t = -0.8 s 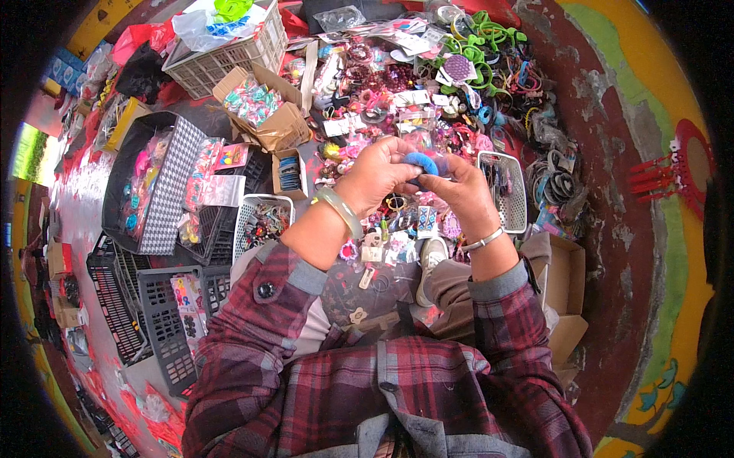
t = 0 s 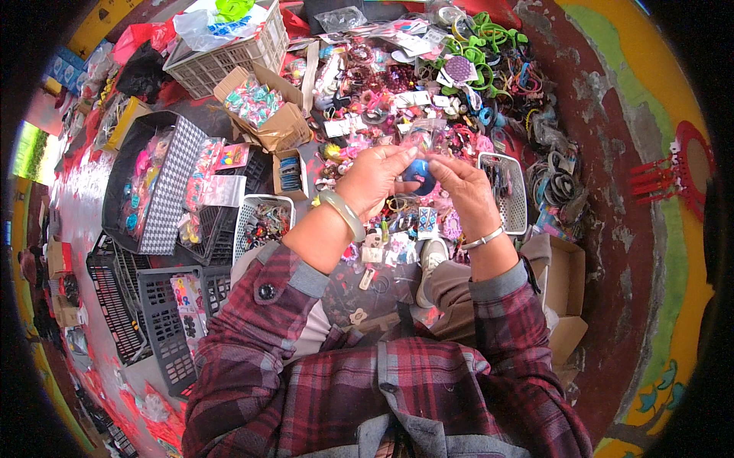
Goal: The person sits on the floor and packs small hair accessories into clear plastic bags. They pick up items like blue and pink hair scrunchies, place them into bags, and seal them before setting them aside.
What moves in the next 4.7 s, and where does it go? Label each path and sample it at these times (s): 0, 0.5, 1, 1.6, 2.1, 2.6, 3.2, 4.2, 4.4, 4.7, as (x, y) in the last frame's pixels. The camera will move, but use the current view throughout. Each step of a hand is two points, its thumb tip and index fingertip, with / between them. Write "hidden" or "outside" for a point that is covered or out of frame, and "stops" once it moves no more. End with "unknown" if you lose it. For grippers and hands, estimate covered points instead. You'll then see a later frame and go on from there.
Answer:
blue scrunchie in clear plastic bag: (420, 172) (423, 171) (441, 165) (440, 163) (433, 166) (423, 171) (415, 179) (420, 190) stops
left hand: (409, 148)/(421, 153) (400, 142)/(415, 146) (424, 168)/(427, 161) (415, 175)/(425, 160) (427, 169)/(431, 161) (419, 153)/(424, 138) (401, 136)/(423, 145) (424, 177)/(438, 174) (422, 181)/(433, 177) (422, 177)/(432, 170)
right hand: (433, 165)/(428, 156) (448, 157)/(437, 155) (466, 150)/(454, 151) (467, 152)/(458, 153) (455, 155)/(446, 155) (444, 159)/(435, 159) (452, 152)/(443, 149) (434, 176)/(431, 169) (430, 179)/(431, 174) (441, 168)/(444, 164)

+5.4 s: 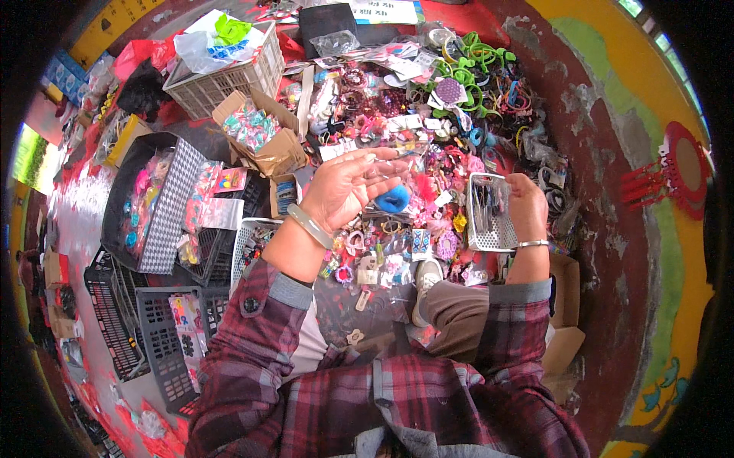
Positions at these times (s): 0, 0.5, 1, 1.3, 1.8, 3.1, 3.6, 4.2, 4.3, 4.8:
blue scrunchie in clear plastic bag: (393, 192) (398, 197) (405, 209) (404, 209) (406, 213) (405, 213) (400, 205) (394, 188) (398, 188) (403, 202)
left hand: (371, 155)/(393, 155) (377, 161)/(399, 159) (390, 170)/(411, 168) (398, 177)/(413, 171) (392, 176)/(410, 170) (412, 197)/(415, 193) (402, 180)/(403, 183) (367, 149)/(374, 151) (364, 148)/(371, 151) (389, 163)/(394, 169)
right hand: (512, 186)/(511, 181) (490, 163)/(472, 157) (444, 184)/(438, 177) (442, 186)/(436, 178) (451, 185)/(447, 177) (426, 201)/(431, 196) (443, 197)/(447, 195) (467, 179)/(468, 174) (478, 172)/(476, 168) (463, 175)/(457, 163)

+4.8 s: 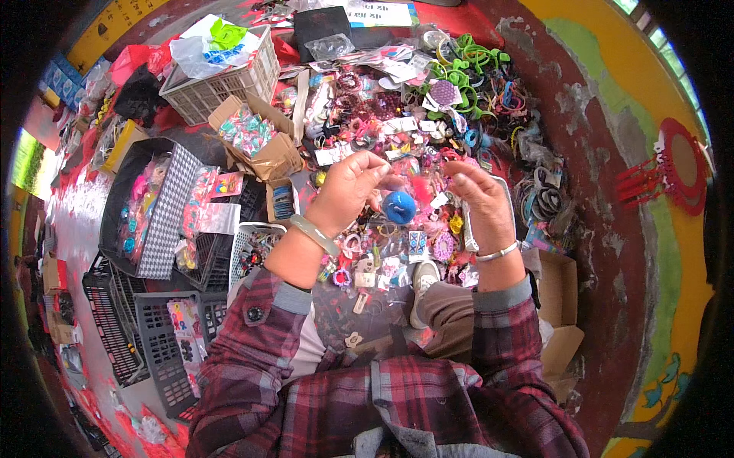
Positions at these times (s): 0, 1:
blue scrunchie in clear plastic bag: (399, 204) (325, 151)
left hand: (385, 166)/(390, 171) (296, 132)/(302, 139)

